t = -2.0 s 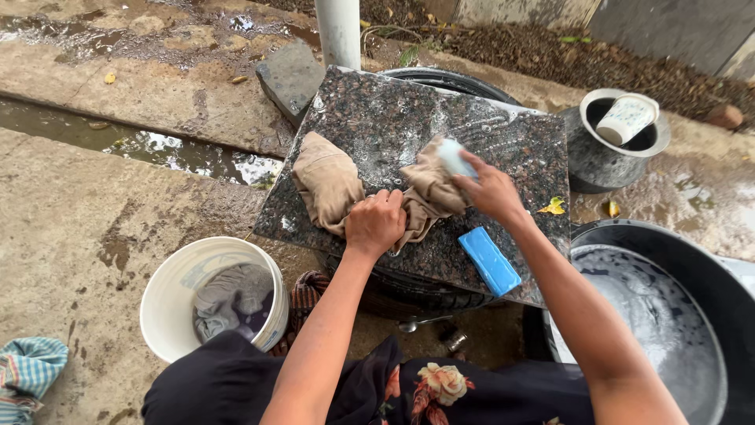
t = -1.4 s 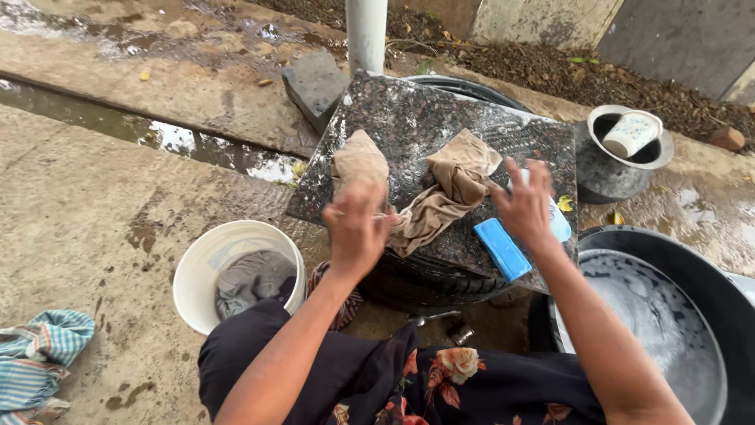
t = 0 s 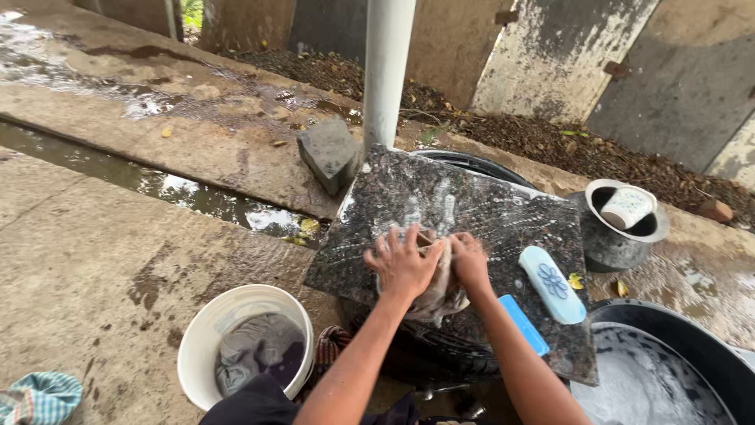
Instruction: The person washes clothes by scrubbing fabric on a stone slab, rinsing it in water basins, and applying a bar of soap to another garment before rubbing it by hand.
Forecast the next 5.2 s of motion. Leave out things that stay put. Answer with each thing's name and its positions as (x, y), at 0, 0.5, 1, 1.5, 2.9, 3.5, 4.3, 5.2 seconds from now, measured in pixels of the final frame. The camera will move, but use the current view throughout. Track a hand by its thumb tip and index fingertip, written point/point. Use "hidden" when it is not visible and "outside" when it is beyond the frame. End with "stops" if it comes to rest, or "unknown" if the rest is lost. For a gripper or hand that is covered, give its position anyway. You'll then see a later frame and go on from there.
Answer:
tan-brown garment: (434, 283) (419, 265) (438, 234) (436, 241) (432, 258) (441, 256) (428, 279) (408, 261)
left hand: (444, 238)/(429, 234) (443, 236)/(436, 235) (450, 213)/(438, 217) (446, 215)/(442, 235) (430, 265)/(429, 244) (440, 257)/(431, 231) (425, 305)/(415, 243) (371, 307)/(351, 260)
right hand: (447, 240)/(448, 225) (445, 231)/(444, 226) (461, 212)/(454, 215) (453, 213)/(441, 220) (443, 251)/(454, 235) (459, 220)/(453, 216) (457, 252)/(454, 239) (453, 231)/(458, 229)

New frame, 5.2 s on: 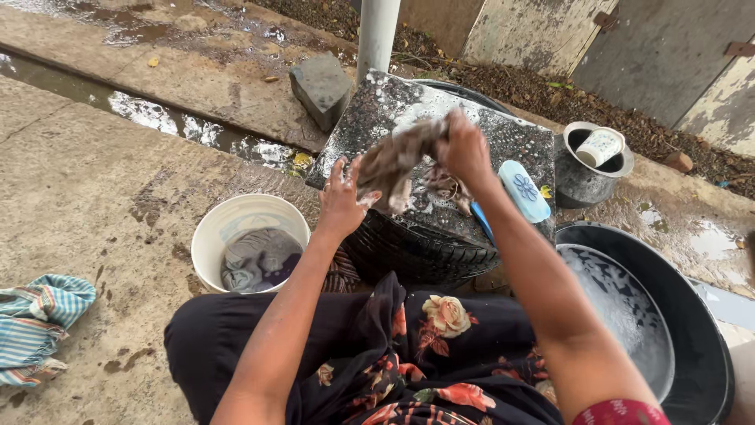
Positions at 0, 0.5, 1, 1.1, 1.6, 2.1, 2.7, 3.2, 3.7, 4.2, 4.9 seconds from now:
tan-brown garment: (407, 159) (535, 201) (677, 247) (670, 280) (568, 335) (573, 349) (668, 326) (564, 341) (538, 345) (525, 346) (531, 349)
left hand: (376, 198)/(358, 158) (423, 192)/(398, 138) (400, 203)/(389, 165) (399, 201)/(390, 166) (407, 191)/(399, 168) (420, 193)/(416, 173) (418, 191)/(413, 170) (433, 190)/(428, 168) (430, 191)/(425, 169) (422, 197)/(420, 174) (427, 193)/(424, 171)

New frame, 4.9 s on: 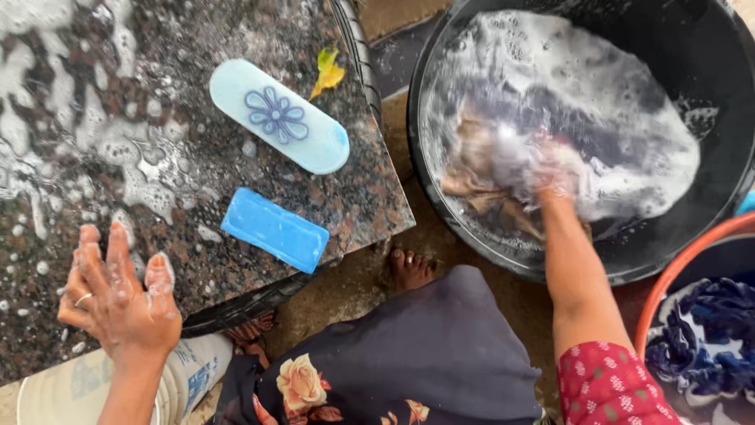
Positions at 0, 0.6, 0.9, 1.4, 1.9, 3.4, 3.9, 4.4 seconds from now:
tan-brown garment: (495, 175) (517, 152) (526, 172) (635, 134) outside (662, 264) outside (712, 270)
left hand: (157, 268)/(118, 236) (160, 266)/(119, 236) (165, 266)/(124, 233) (164, 262)/(121, 238) (158, 257)/(112, 227) (128, 218)/(109, 205) unknown
right hand: (534, 153)/(546, 163) (525, 158)/(533, 157) (521, 161)/(521, 161) outside outside (600, 251)/(613, 225) outside (713, 276)/(747, 247)

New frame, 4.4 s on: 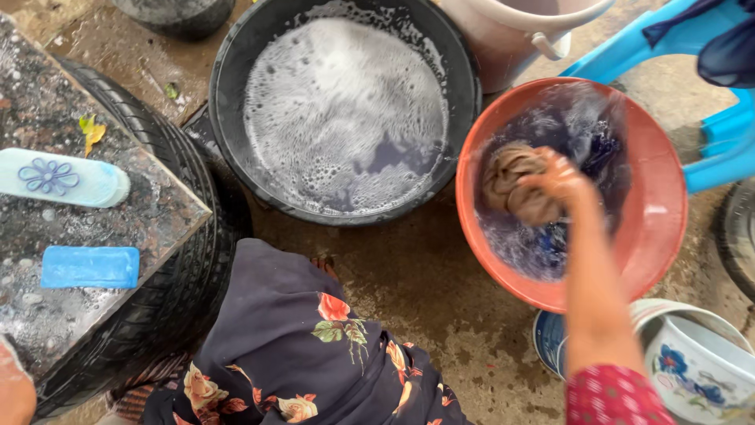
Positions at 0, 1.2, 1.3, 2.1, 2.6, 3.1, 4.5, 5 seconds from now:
tan-brown garment: (521, 183) (638, 141) (643, 133) (616, 126) outside hidden hidden hidden
right hand: (520, 186)/(533, 157) (714, 99)/(688, 84) (719, 89)/(693, 76) (699, 64)/(668, 46) outside (177, 160)/(163, 151) outside outside

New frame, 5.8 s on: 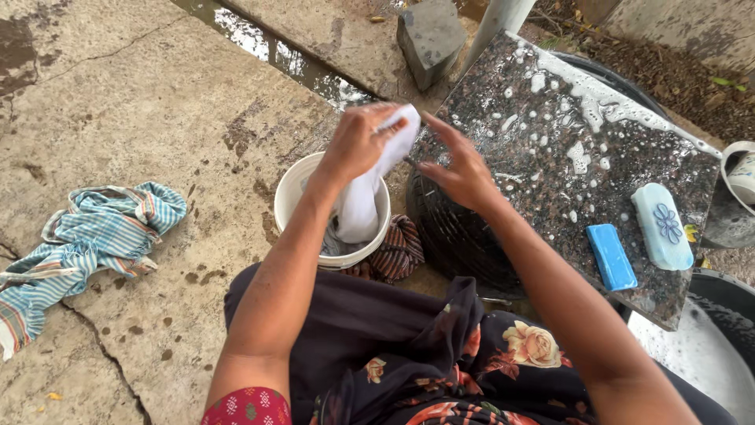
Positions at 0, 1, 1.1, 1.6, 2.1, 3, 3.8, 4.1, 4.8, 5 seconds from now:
blue soap bar: (611, 256) (611, 256) (611, 256) (611, 256) (611, 256) (611, 256) (609, 240) (613, 246) (572, 116) (495, 130)
white undershirt: (372, 171) (406, 140) (405, 137) (361, 157) (362, 173) (405, 87) (567, 153) (556, 155) (558, 146) (567, 142)
left hand: (405, 124)/(403, 109) (279, 96)/(278, 86) (284, 77)/(291, 65) outside (326, 41)/(333, 44) outside (495, 182)/(496, 161) (506, 193)/(499, 176) (462, 155)/(458, 134) (459, 153)/(456, 122)
right hand: (422, 170)/(430, 124) (540, 68)/(522, 63) (557, 68)/(539, 62) (434, 159)/(416, 120) (417, 164)/(414, 164) (387, 143)/(392, 136) (568, 261)/(591, 229) (579, 242)/(590, 207) (525, 136)/(532, 118) (468, 157)/(463, 141)

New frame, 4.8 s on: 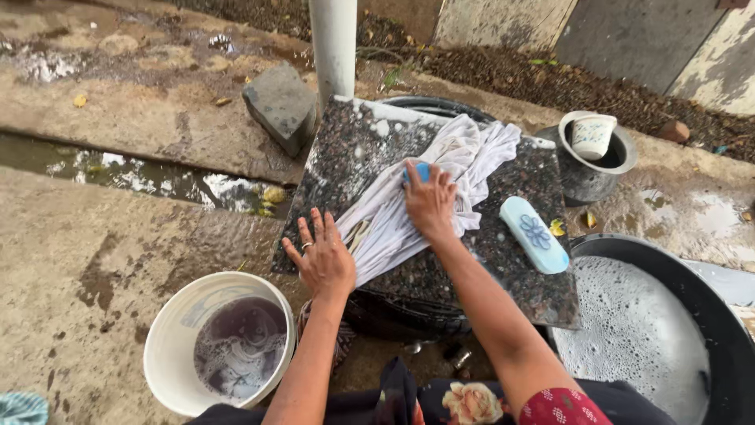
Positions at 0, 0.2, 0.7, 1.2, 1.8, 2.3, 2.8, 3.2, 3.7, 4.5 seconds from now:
blue soap bar: (418, 175) (348, 215) (342, 209) (343, 214) (346, 210) (355, 221) (385, 193) (384, 169) (410, 153) (345, 189)
white undershirt: (425, 195) (430, 190) (434, 193) (435, 187) (442, 190) (432, 190) (422, 191) (403, 201) (414, 201) (428, 189)
left hand: (338, 237)/(327, 215) (334, 237)/(317, 206) (334, 238)/(310, 204) (337, 231)/(315, 201) (336, 230)/(311, 202) (334, 228)/(315, 199) (330, 229)/(314, 198) (327, 228)/(314, 197) (345, 216)/(323, 197) (347, 219)/(318, 195)
right hand: (395, 188)/(394, 169) (347, 230)/(335, 218) (352, 223)/(338, 211) (355, 221)/(347, 209) (362, 216)/(348, 206) (389, 219)/(368, 204) (422, 186)/(431, 176) (406, 160)/(408, 146) (427, 150)/(429, 134) (375, 183)/(380, 174)

